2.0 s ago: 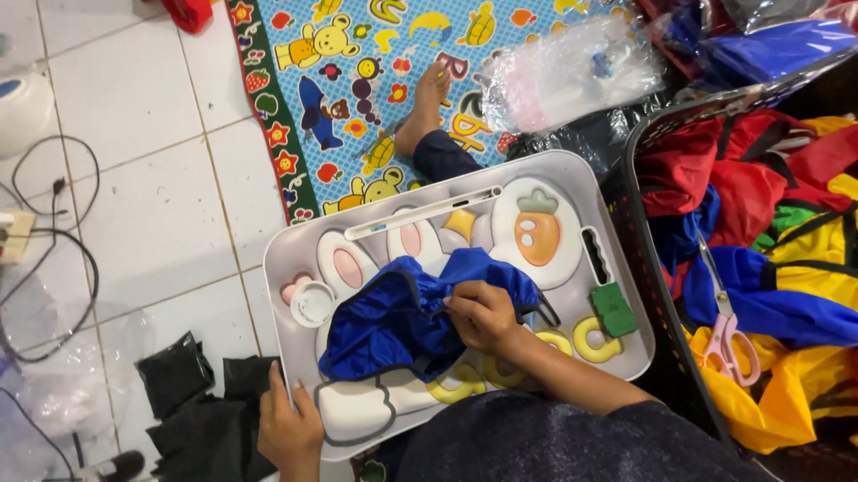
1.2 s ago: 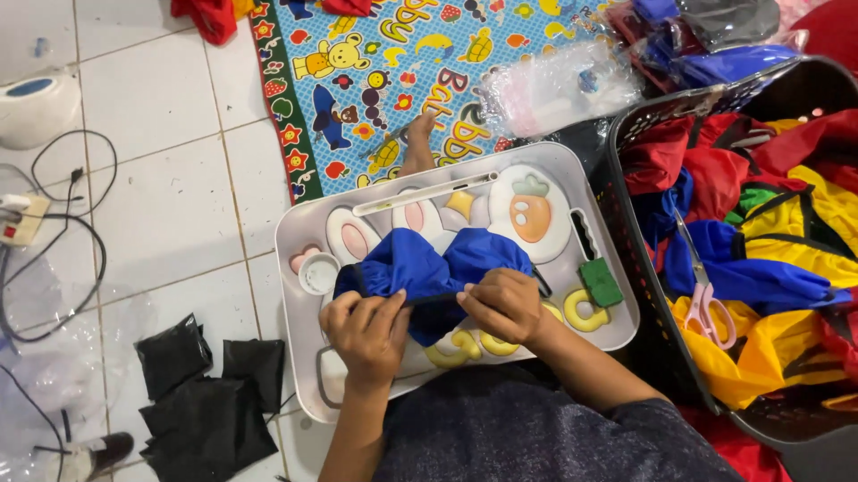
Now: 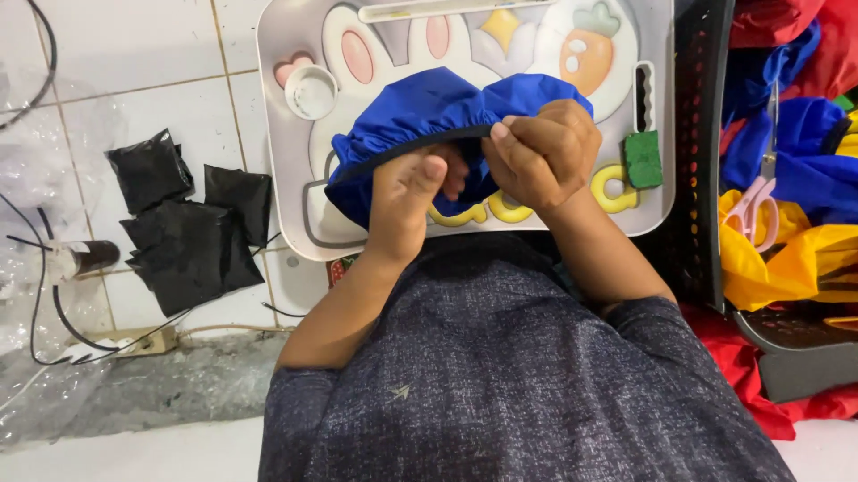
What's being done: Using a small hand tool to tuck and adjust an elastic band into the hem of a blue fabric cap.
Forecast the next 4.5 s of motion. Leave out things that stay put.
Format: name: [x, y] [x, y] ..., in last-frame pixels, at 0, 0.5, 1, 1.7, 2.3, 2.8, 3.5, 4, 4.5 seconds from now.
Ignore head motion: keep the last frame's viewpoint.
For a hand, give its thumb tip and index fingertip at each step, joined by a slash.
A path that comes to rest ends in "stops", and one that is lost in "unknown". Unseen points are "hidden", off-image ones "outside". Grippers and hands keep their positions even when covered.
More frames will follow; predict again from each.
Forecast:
blue fabric cap with black elastic hem: [436, 123] [452, 110] [459, 124] [446, 142] [467, 156] [460, 174] [465, 181] [475, 174] [477, 161]
left hand: [438, 157]/[467, 166] [386, 111]/[416, 131] [363, 127]/[401, 146] [435, 161]/[446, 181] [451, 155]/[446, 156] [427, 169]/[427, 187] [460, 155]/[466, 155] [462, 161]/[464, 161] [448, 162]/[452, 165]
right hand: [496, 123]/[495, 131] [546, 118]/[549, 133] [558, 114]/[562, 131] [508, 103]/[501, 107] [517, 149]/[487, 142] [506, 149]/[503, 127] [475, 148]/[481, 144] [475, 148]/[476, 154] [498, 151]/[495, 158]

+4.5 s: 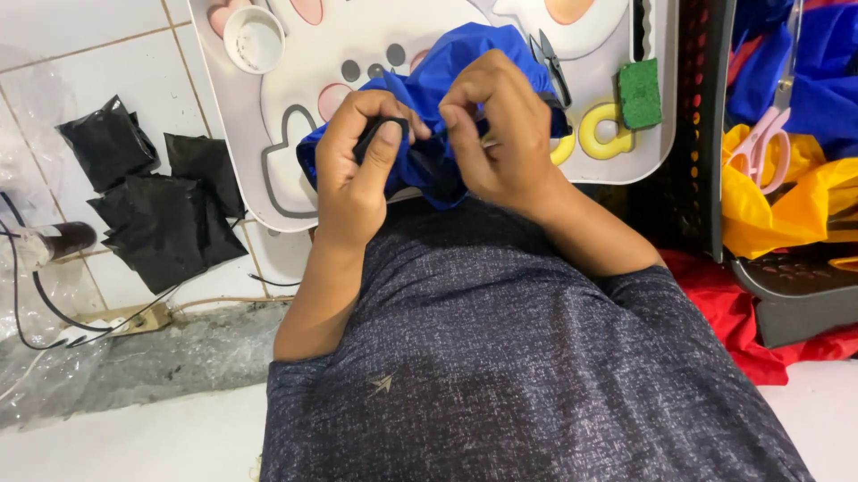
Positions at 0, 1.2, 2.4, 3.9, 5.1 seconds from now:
blue fabric cap with black elastic hem: [432, 118] [394, 136] [380, 150] [401, 147] [384, 147]
small black thread snips: [551, 67] [472, 128] [443, 126] [531, 93] [531, 93]
left hand: [395, 122]/[404, 124] [368, 116]/[382, 119] [380, 125]/[396, 129] [384, 132]/[390, 135] [393, 147]/[404, 139]
right hand: [453, 104]/[453, 112] [466, 141]/[474, 107] [442, 147]/[463, 114] [564, 149]/[578, 90] [694, 481]/[715, 424]

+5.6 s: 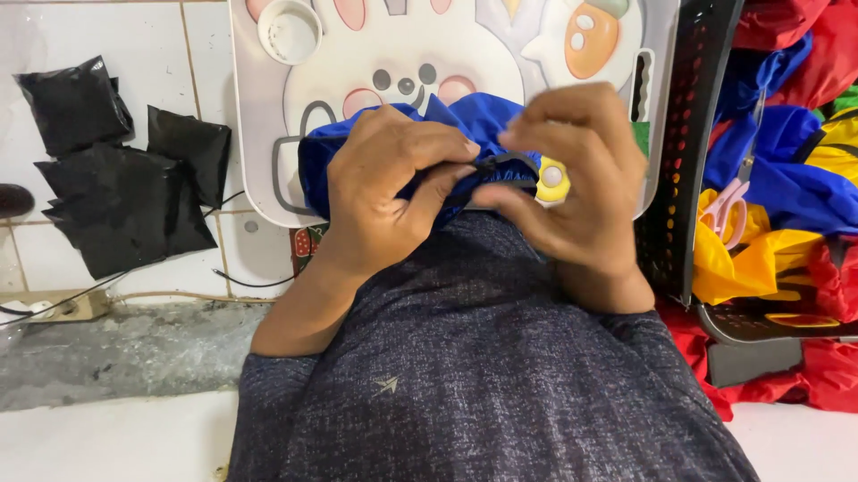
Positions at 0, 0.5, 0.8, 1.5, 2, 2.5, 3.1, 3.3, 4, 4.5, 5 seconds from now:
blue fabric cap with black elastic hem: [436, 145] [442, 138] [446, 136] [433, 150] [437, 140] [436, 150] [410, 147] [361, 141] [416, 167] [437, 132] [437, 127]
left hand: [466, 152]/[471, 156] [393, 129]/[402, 141] [378, 132]/[377, 121] [312, 109]/[315, 148] [420, 135]/[437, 134] [315, 113]/[325, 128] [288, 95]/[300, 114] [174, 90]/[204, 76] [420, 138]/[424, 136] [351, 97]/[355, 127] [320, 132]/[337, 147]
right hand: [474, 203]/[510, 133] [538, 120]/[530, 131] [567, 115]/[547, 124] [564, 86]/[559, 95] [447, 145]/[461, 112] [588, 106]/[580, 116] [528, 67]/[528, 84] [507, 48]/[504, 60] [446, 126]/[444, 98] [558, 96]/[550, 102] [591, 108]/[583, 120]

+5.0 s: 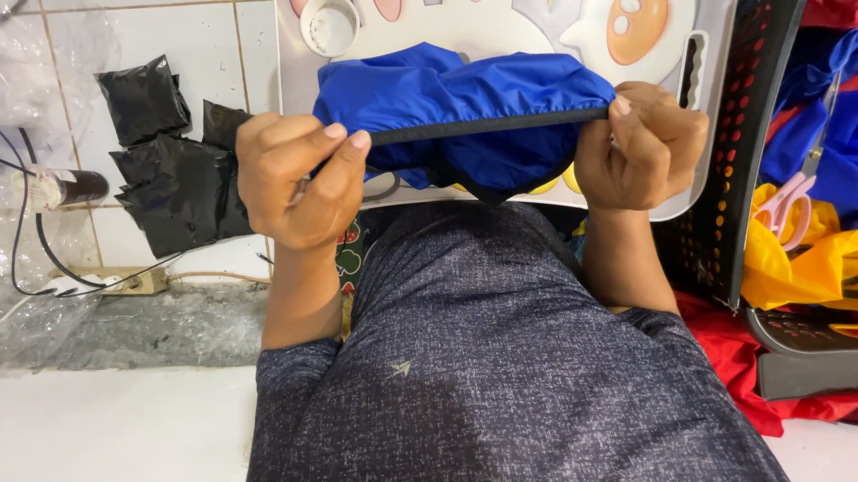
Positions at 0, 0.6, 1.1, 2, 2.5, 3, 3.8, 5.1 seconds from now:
blue fabric cap with black elastic hem: [463, 118] [454, 131] [454, 125] outside outside [469, 52] [479, 32] [486, 59]
left hand: [348, 123]/[363, 137] [316, 126]/[333, 139] [343, 113]/[352, 113] outside outside outside outside [530, 67]/[514, 56]
right hand: [629, 97]/[618, 110] [594, 76]/[595, 92] [585, 70]/[588, 86] outside outside [617, 25]/[610, 39] [648, 45]/[638, 48] [601, 61]/[597, 58]

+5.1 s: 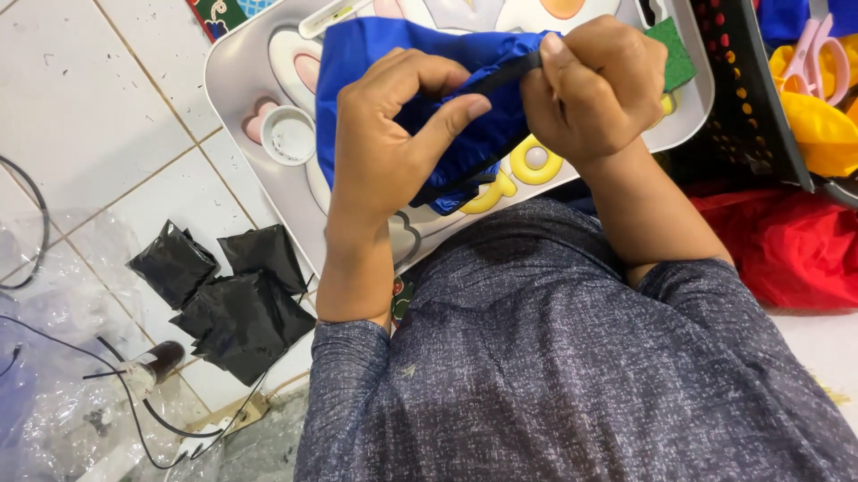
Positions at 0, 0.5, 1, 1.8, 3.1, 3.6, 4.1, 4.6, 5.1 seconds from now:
blue fabric cap with black elastic hem: [442, 107] [447, 126] [450, 132] [454, 137] [446, 152] [450, 154] [451, 160] [455, 155] [452, 151]
small black thread snips: hidden hidden hidden hidden [557, 54] [500, 99] [508, 106] [528, 93] [563, 29]
left hand: [488, 96]/[467, 94] [439, 78]/[433, 68] [459, 77]/[461, 73] [456, 73]/[447, 71] [443, 81]/[432, 79] [459, 94]/[447, 90] [462, 97]/[450, 93] [463, 101]/[454, 93] [445, 79]/[449, 63]
right hand: [551, 47]/[547, 49] [491, 70]/[490, 64] [478, 68]/[472, 50] [539, 54]/[550, 15] [563, 73]/[561, 55] [507, 126]/[501, 81] [503, 127]/[512, 80] [519, 118]/[535, 69] [548, 33]/[573, 14]

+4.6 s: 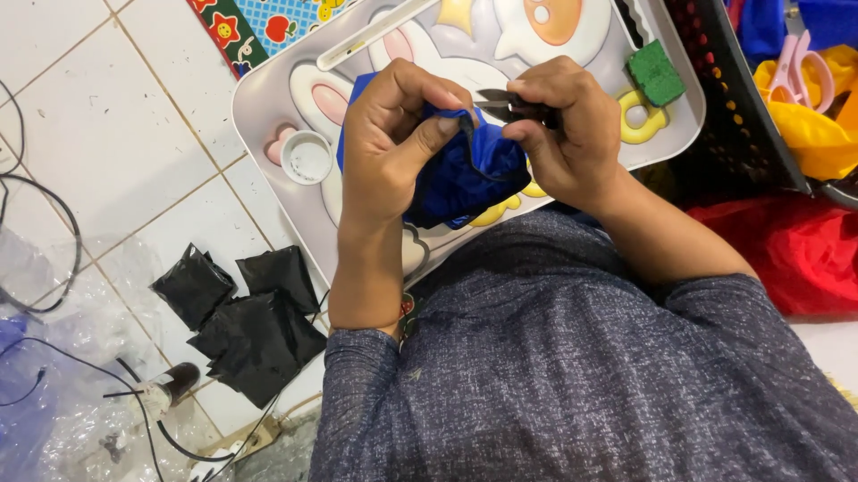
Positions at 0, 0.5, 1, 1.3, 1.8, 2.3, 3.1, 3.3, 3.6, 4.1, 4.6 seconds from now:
blue fabric cap with black elastic hem: [453, 163] [451, 160] [451, 149] [450, 155] [460, 133] [458, 146] [458, 155] [456, 139] [460, 133] [446, 126] [454, 134]
small black thread snips: [516, 107] [547, 53] [549, 77] hidden hidden hidden hidden [554, 68] [554, 68] [554, 68] hidden
left hand: [459, 115]/[450, 109] [442, 97]/[445, 83] [433, 97]/[433, 73] [456, 101]/[450, 81] [410, 75]/[414, 74] [382, 105]/[386, 128] [424, 101]/[436, 100] [389, 88]/[394, 104] [360, 88]/[365, 120] [321, 105]/[334, 134] [392, 86]/[398, 80]
right hand: [511, 131]/[523, 88] [535, 58]/[556, 42] [550, 61]/[566, 49] [477, 101]/[489, 87] [523, 66]/[521, 70] [540, 72]/[541, 83] [490, 88]/[493, 91] [517, 77]/[520, 95] [560, 81]/[557, 96] [595, 82]/[590, 101] [546, 78]/[541, 74]

